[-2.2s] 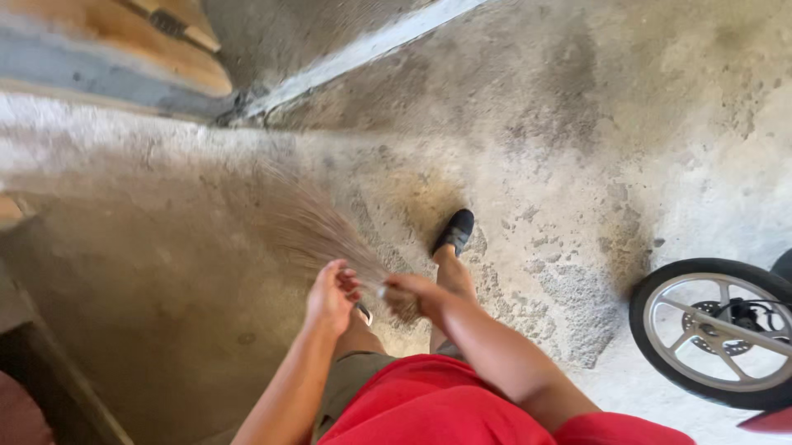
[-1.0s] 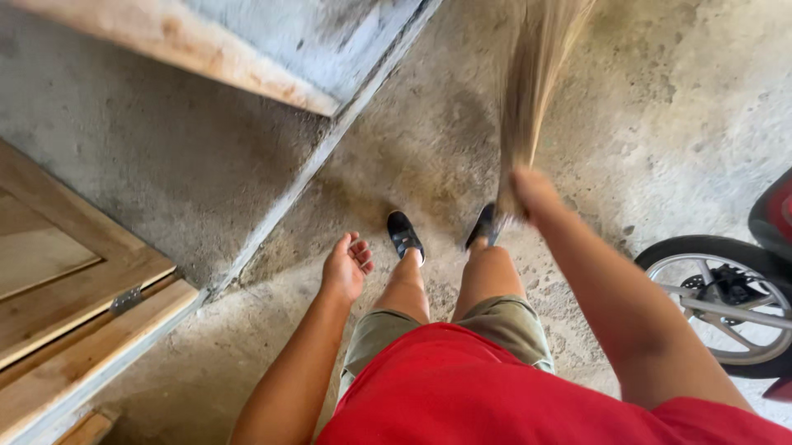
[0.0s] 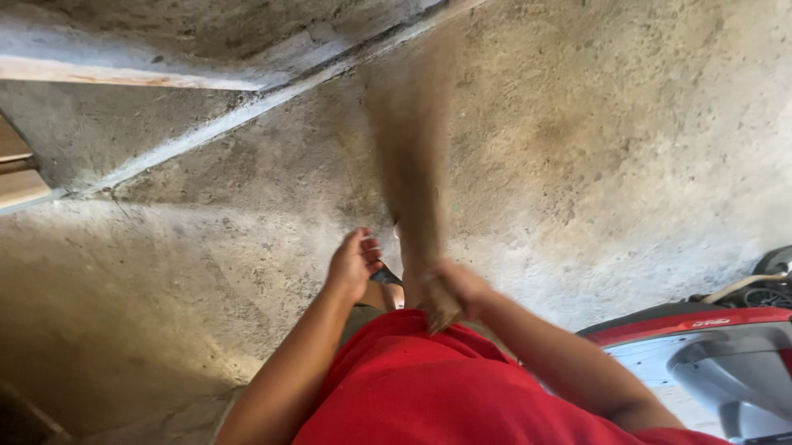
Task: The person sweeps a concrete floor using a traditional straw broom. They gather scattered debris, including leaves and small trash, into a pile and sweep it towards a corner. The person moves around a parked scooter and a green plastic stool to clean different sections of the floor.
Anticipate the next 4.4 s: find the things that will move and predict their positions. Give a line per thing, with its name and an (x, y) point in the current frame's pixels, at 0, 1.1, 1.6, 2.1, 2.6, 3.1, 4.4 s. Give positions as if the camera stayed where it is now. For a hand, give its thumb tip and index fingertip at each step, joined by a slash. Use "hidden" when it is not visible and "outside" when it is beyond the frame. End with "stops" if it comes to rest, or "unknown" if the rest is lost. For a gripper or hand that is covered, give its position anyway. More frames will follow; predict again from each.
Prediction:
straw stick broom: (415, 185) (379, 341) (680, 199) (536, 282) outside (669, 120) outside
left hand: (358, 231)/(369, 233) (372, 361)/(382, 355) (441, 333)/(448, 330) (570, 276)/(575, 278) (604, 212)/(608, 215) (701, 84)/(698, 94) outside
right hand: (438, 260)/(432, 267) (414, 363)/(415, 369) (684, 234)/(669, 235) (601, 316)/(598, 326) outside (712, 143)/(713, 153) outside

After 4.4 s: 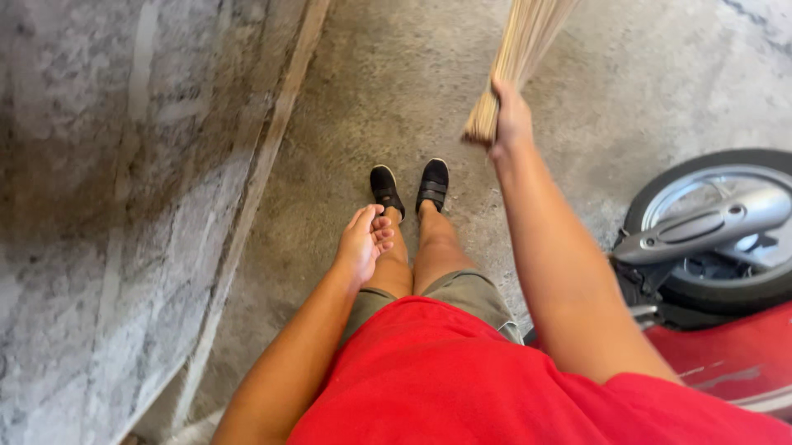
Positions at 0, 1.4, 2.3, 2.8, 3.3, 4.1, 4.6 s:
straw stick broom: (517, 52) (598, 47) outside (502, 201) outside outside outside
left hand: (367, 212)/(378, 214) (443, 74)/(448, 81) (494, 58)/(499, 57) (518, 209)/(522, 204) (564, 56)/(567, 55) outside outside
right hand: (496, 82)/(488, 90) (555, 81)/(546, 83) outside (560, 191)/(562, 197) outside outside outside

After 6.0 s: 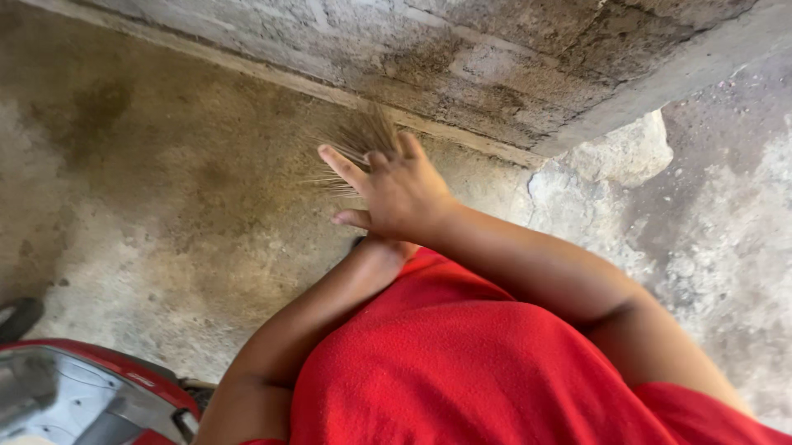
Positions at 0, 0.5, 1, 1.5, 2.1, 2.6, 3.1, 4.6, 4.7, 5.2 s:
straw stick broom: (369, 142) (366, 168) (336, 204) (273, 251) (213, 280) (456, 300) (418, 225) (570, 211) (580, 264) (610, 216)
left hand: (363, 189)/(399, 154) (361, 200)/(392, 185) (350, 219)/(368, 214) (291, 288)/(308, 285) (259, 305)/(261, 306) (414, 348)/(427, 365) (418, 252)/(425, 265) (478, 242)/(476, 240) (491, 238)/(488, 238) (549, 244)/(544, 245)
right hand: (325, 219)/(319, 137) (359, 218)/(354, 171) (384, 196)/(374, 182) (294, 286)/(303, 256) (359, 302)/(357, 301) (442, 351)/(441, 349) (443, 346)/(438, 344) (529, 244)/(526, 242) (541, 279)/(542, 280) (589, 238)/(589, 237)

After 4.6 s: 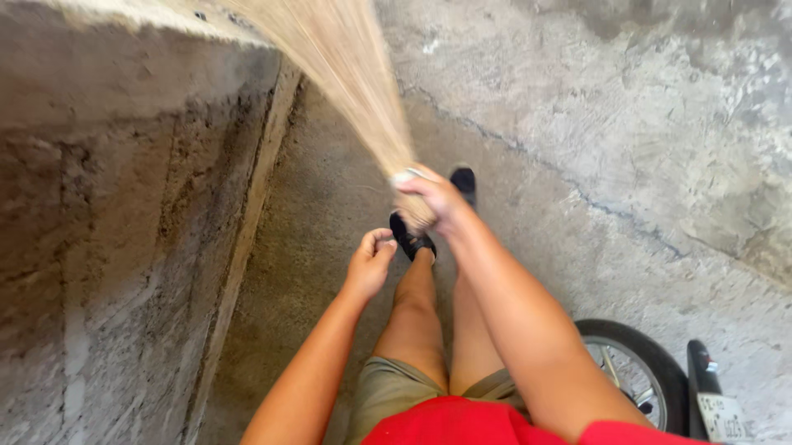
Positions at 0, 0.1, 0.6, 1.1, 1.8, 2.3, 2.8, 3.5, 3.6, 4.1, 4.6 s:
straw stick broom: (359, 93) (451, 87) outside outside outside outside outside outside outside outside outside
left hand: (393, 242)/(392, 234) (391, 226)/(391, 219) (410, 135)/(413, 131) (327, 65)/(332, 64) (324, 95)/(330, 95) (323, 83)/(343, 81) (305, 12)/(315, 11) outside outside outside outside
right hand: (404, 185)/(402, 171) (461, 180)/(464, 159) (408, 62)/(409, 38) outside outside outside outside outside outside outside outside

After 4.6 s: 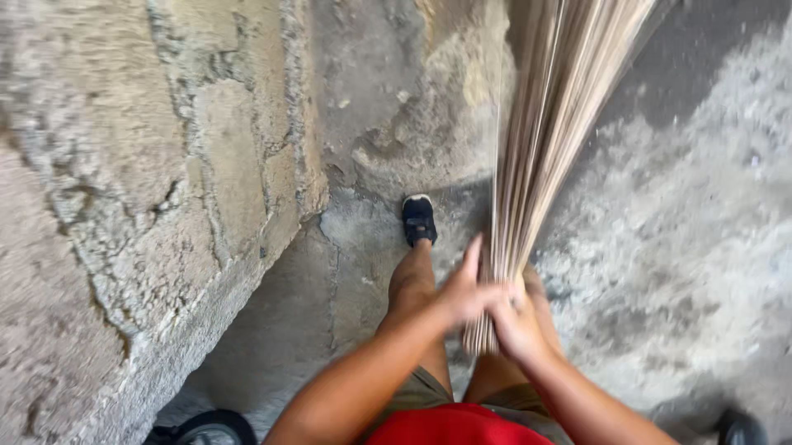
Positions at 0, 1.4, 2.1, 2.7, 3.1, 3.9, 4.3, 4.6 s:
straw stick broom: (535, 155) (669, 96) outside outside outside outside outside (784, 190)
left hand: (506, 287)/(487, 247) outside/(746, 150) outside outside outside outside outside outside
right hand: (494, 303)/(492, 286) outside outside outside outside outside outside outside

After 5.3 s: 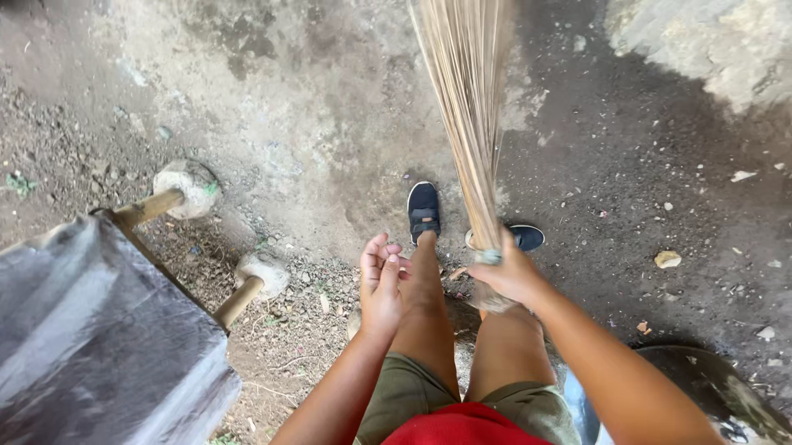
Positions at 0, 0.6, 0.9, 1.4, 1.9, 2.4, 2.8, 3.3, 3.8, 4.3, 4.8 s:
straw stick broom: (473, 142) (577, 187) outside outside outside outside outside outside outside outside outside
left hand: (395, 259)/(386, 237) (521, 240)/(521, 224) (601, 266)/(600, 253) (701, 249)/(703, 239) outside outside outside outside outside outside outside
right hand: (471, 270)/(493, 227) (602, 282)/(589, 280) outside/(785, 345) outside outside outside outside outside outside outside outside

